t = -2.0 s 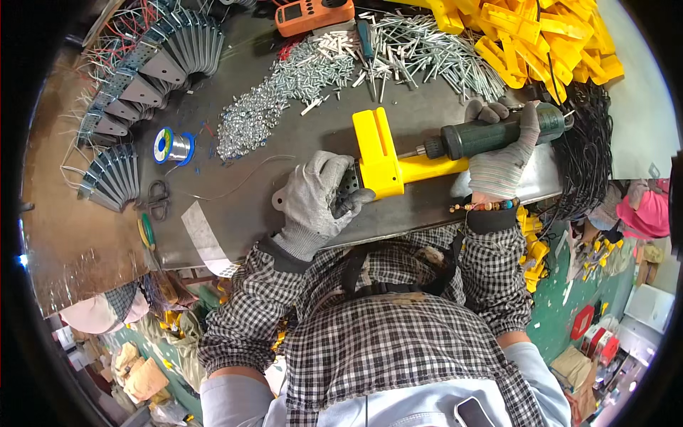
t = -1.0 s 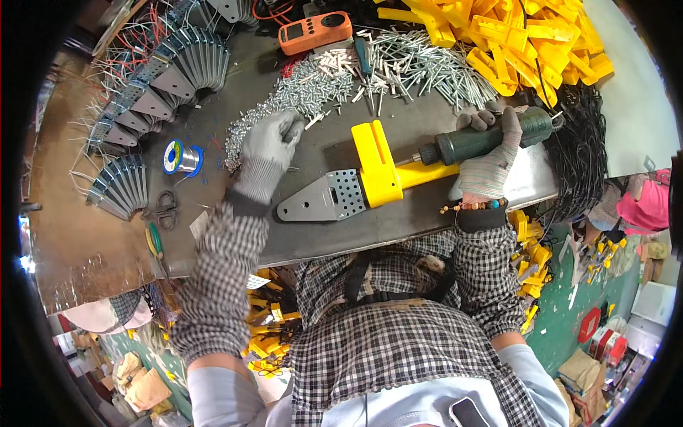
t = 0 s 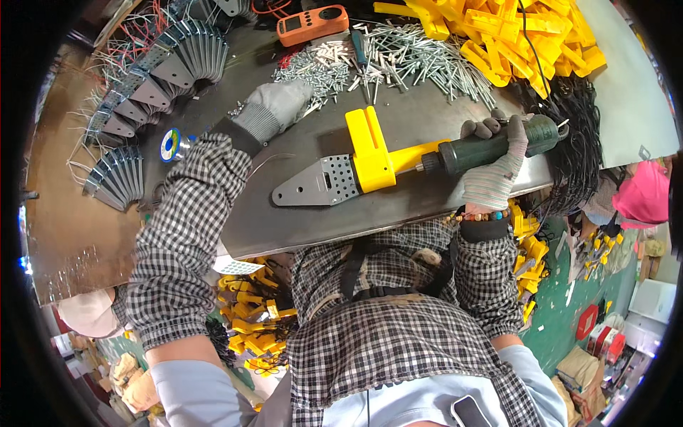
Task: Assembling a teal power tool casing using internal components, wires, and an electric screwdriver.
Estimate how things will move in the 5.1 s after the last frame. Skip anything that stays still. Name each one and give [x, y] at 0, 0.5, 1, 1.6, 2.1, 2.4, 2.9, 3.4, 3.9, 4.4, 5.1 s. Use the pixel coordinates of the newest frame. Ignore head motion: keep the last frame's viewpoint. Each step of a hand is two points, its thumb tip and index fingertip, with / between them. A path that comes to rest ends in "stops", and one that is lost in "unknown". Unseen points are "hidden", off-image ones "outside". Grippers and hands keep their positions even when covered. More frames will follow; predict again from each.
dark green electric screwdriver: [489, 147] [485, 149] [485, 151] [486, 150] [485, 148] [486, 147] [489, 153] [482, 80] [498, 101] stops
yellow casing with grey metal plate: [374, 168] [374, 168] [374, 168] [374, 168] [374, 168] [374, 168] [371, 168] [370, 165] [377, 166] [377, 173] [351, 151]
left hand: [294, 104]/[298, 99] [345, 191]/[338, 187] [344, 194]/[338, 190] [351, 192]/[341, 187] [355, 198]/[345, 187] [357, 196]/[350, 188] [346, 198]/[348, 187] [317, 199]/[330, 174] [359, 153]/[359, 140] [353, 150]/[352, 149] [344, 183]/[317, 137]
right hand: [516, 119]/[498, 115] [514, 119]/[496, 116] [516, 123]/[498, 123] [515, 122]/[497, 119] [514, 120]/[497, 121] [515, 119]/[499, 120] [520, 135]/[500, 119] [480, 102]/[495, 80] [403, 178]/[400, 169] [407, 187]/[408, 183] [535, 139]/[540, 132]

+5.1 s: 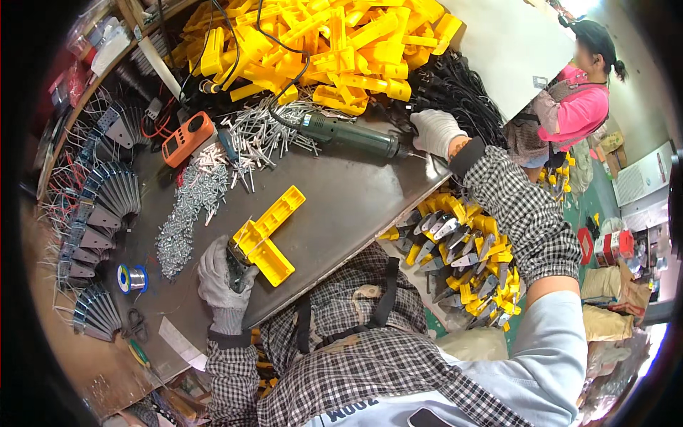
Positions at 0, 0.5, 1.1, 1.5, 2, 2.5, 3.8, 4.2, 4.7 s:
yellow casing with grey metal plate: [253, 239] [252, 240] [237, 245] stops
black power cord with plug: [411, 126] [424, 119] [351, 200] [343, 179] [326, 178] [321, 186] [314, 191] stops
left hand: [259, 268]/[222, 239] [257, 267]/[221, 234] [382, 267]/[389, 261] [237, 235]/[236, 225] [224, 225]/[227, 216] [241, 251]/[242, 242] [243, 266]/[240, 252] [241, 261]/[242, 253] [240, 261]/[242, 254]
right hand: [418, 139]/[421, 128] [433, 123]/[432, 115] [326, 161]/[318, 148] [316, 273]/[296, 262] [289, 239]/[289, 236] [279, 249]/[275, 242] [269, 258]/[270, 253] stops

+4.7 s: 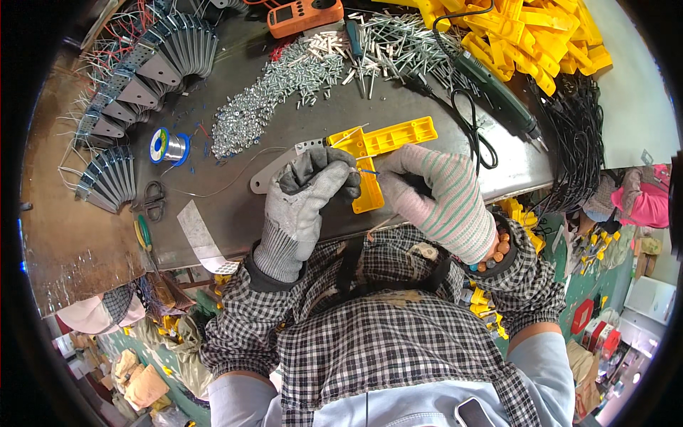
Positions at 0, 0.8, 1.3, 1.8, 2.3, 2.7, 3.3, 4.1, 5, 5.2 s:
black power cord with plug: [476, 135] [474, 136] [470, 135] [471, 121] [471, 113] [473, 131] [471, 130] [469, 139] [458, 122] [462, 120]
small white insulating sleeve: [353, 170] hidden hidden [417, 145] [406, 108] [394, 138] [413, 148] [378, 160] hidden hidden
left hand: [339, 169]/[344, 160] [357, 191]/[355, 176] [364, 200]/[364, 187] [289, 65]/[290, 57] [314, 80]/[316, 69] [353, 150]/[354, 138] [345, 166]/[343, 151] [360, 157]/[369, 147] [241, 81]/[236, 72] [289, 48]/[267, 49]
right hand: [388, 183]/[391, 178] [382, 200]/[391, 192] [380, 205]/[382, 191] [407, 158]/[406, 164] [398, 118]/[395, 130] [379, 150]/[384, 145] [387, 161]/[387, 155] [397, 177]/[394, 170] [449, 165]/[449, 161] [425, 157]/[427, 152]

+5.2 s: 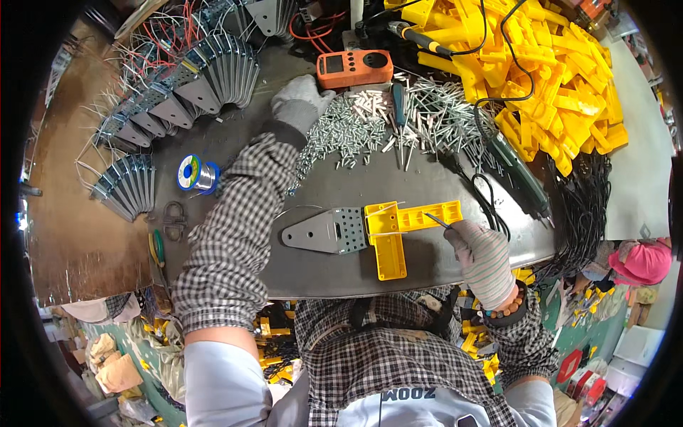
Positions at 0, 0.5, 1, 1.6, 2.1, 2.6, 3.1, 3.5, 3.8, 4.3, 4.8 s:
black power cord with plug: [488, 205] [486, 199] [489, 201] [498, 228] [494, 204] [494, 216] [496, 192] [494, 199] [493, 199] hidden hidden
short red wire leads: hidden [270, 118] [264, 109] [405, 199] [429, 221] [431, 214] [342, 211] hidden hidden hidden hidden
left hand: [332, 94]/[308, 88] [255, 118]/[250, 114] [258, 123]/[252, 121] [413, 225]/[414, 219] [426, 253]/[429, 236] [420, 247]/[422, 241] [362, 226]/[365, 222] [374, 202]/[373, 190] [383, 205]/[382, 196] [410, 194]/[411, 188] [223, 273]/[208, 259]
right hand: [450, 235]/[452, 230] [448, 222]/[442, 220] [446, 220]/[438, 217] [423, 219]/[418, 206] [434, 224]/[430, 210] [430, 241]/[428, 228] [452, 211]/[451, 204] [417, 213]/[416, 203] [412, 209]/[411, 201] [450, 186]/[443, 176] [403, 105]/[392, 75]

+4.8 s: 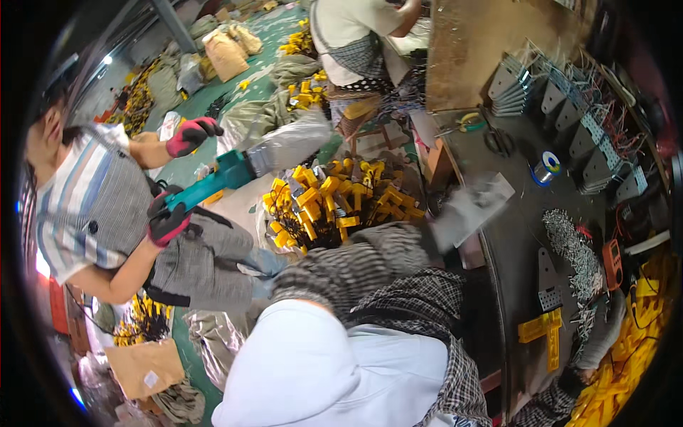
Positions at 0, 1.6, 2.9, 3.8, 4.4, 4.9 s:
yellow casing with grey metal plate: [551, 320] [554, 317] [591, 312] stops
teal power tool with metal head: [233, 171] [404, 225] [486, 269] [519, 320] [518, 339] [528, 320]
left hand: [502, 206]/[497, 187] [410, 214]/[414, 201] [506, 292]/[520, 291] [498, 306]/[516, 286] [494, 318]/[521, 304] [535, 287]/[505, 299]
right hand: [605, 304]/[618, 290] [516, 313]/[531, 291] [500, 290]/[530, 246] [517, 330]/[538, 313] [513, 345]/[554, 340] [529, 353]/[556, 345]

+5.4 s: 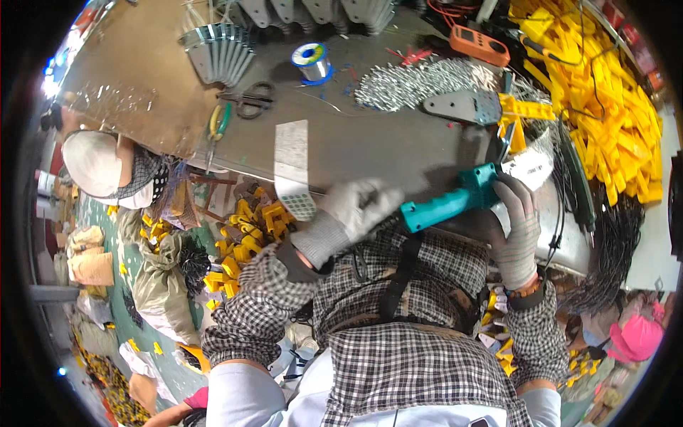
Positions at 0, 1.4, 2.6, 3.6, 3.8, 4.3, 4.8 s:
teal power tool with metal head: [472, 192] [464, 174] [467, 171] [474, 171] [480, 167] [489, 158] [483, 163]
green and yellow handled pliers: [219, 125] [221, 115] [509, 254] [473, 211] [475, 209] [485, 205] [527, 217]
left hand: [393, 192]/[389, 190] [219, 129]/[193, 121] [436, 219]/[431, 219] [439, 220]/[428, 204] [441, 210]/[429, 202] [449, 205]/[435, 215] [441, 193]/[435, 211]
right hand: [492, 215]/[501, 183] [598, 216]/[606, 203] [491, 273]/[492, 250] [470, 235]/[493, 220] [472, 235]/[493, 221] [473, 224]/[497, 211] [507, 227]/[527, 221]

